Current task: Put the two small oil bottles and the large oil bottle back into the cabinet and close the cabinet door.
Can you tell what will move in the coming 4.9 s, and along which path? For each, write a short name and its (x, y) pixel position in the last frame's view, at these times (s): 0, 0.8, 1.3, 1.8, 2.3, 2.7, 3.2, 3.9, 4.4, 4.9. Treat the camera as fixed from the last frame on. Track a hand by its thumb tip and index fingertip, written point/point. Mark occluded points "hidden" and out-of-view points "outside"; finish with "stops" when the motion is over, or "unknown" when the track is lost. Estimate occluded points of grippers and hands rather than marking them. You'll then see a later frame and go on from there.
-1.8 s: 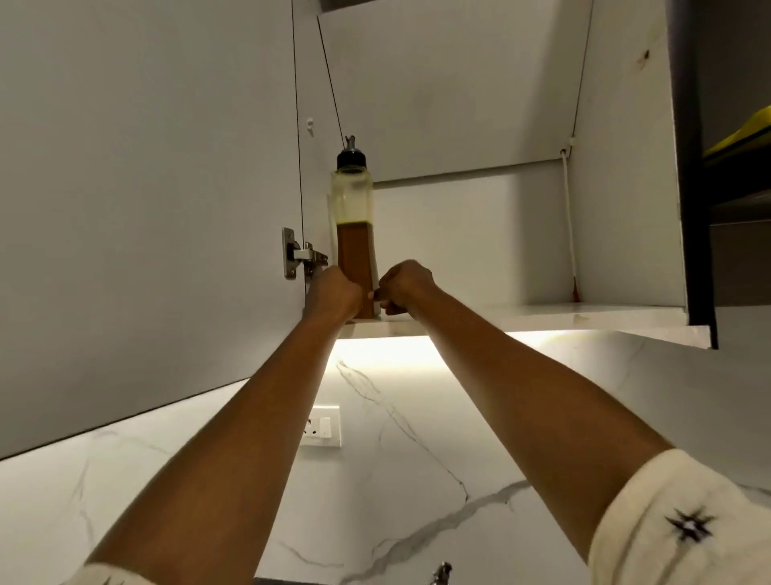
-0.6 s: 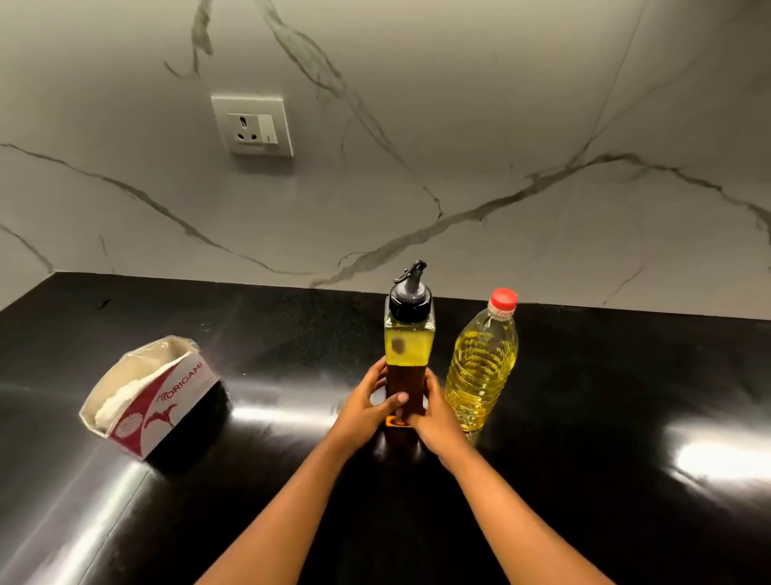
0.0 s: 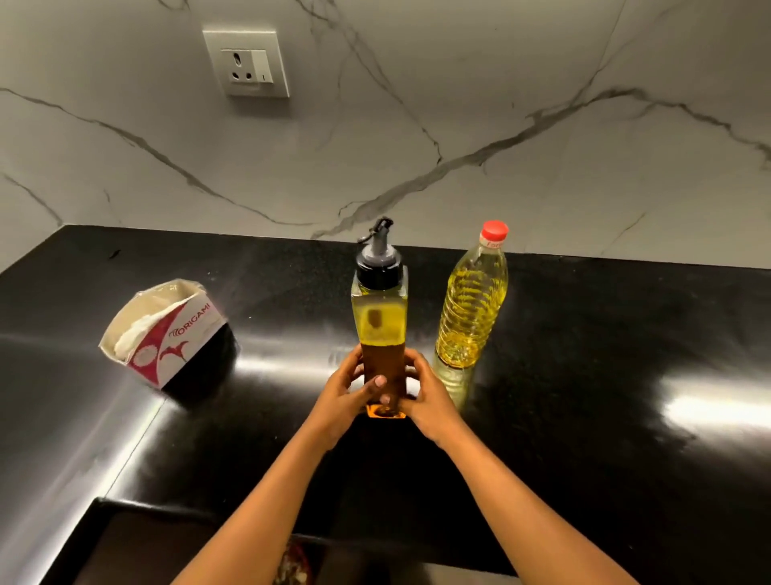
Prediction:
small oil dispenser bottle with amber oil: (382, 330) hidden hidden hidden outside outside hidden hidden hidden hidden
large oil bottle with red cap: (471, 302) (471, 302) (471, 302) (471, 302) (471, 302) (471, 302) (471, 302) (471, 302) (472, 303) (517, 287)

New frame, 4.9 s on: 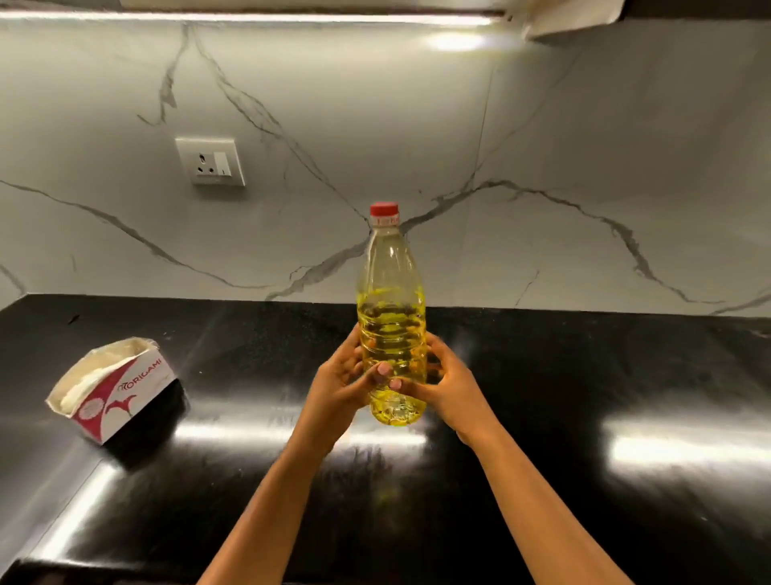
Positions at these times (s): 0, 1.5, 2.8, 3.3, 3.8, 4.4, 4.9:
large oil bottle with red cap: (392, 320) outside outside stops
left hand: (398, 366)/(375, 323) outside outside unknown
right hand: (388, 382)/(407, 332) outside outside unknown

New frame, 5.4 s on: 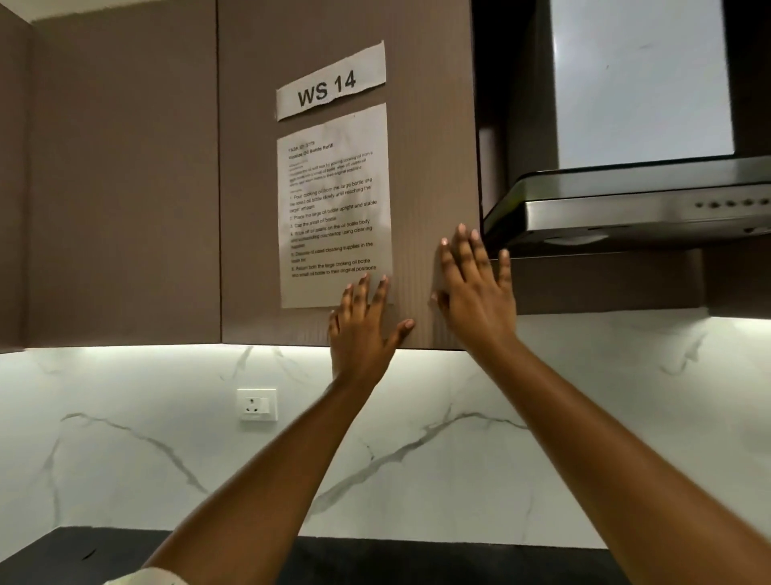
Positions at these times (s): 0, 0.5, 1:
brown cabinet door with white inner face: (347, 157) (348, 176) (357, 188)
left hand: (411, 316)/(380, 276) (390, 315)/(354, 276) (378, 318)/(330, 273)
right hand: (433, 288)/(448, 232) (409, 318)/(445, 261) (379, 324)/(436, 270)

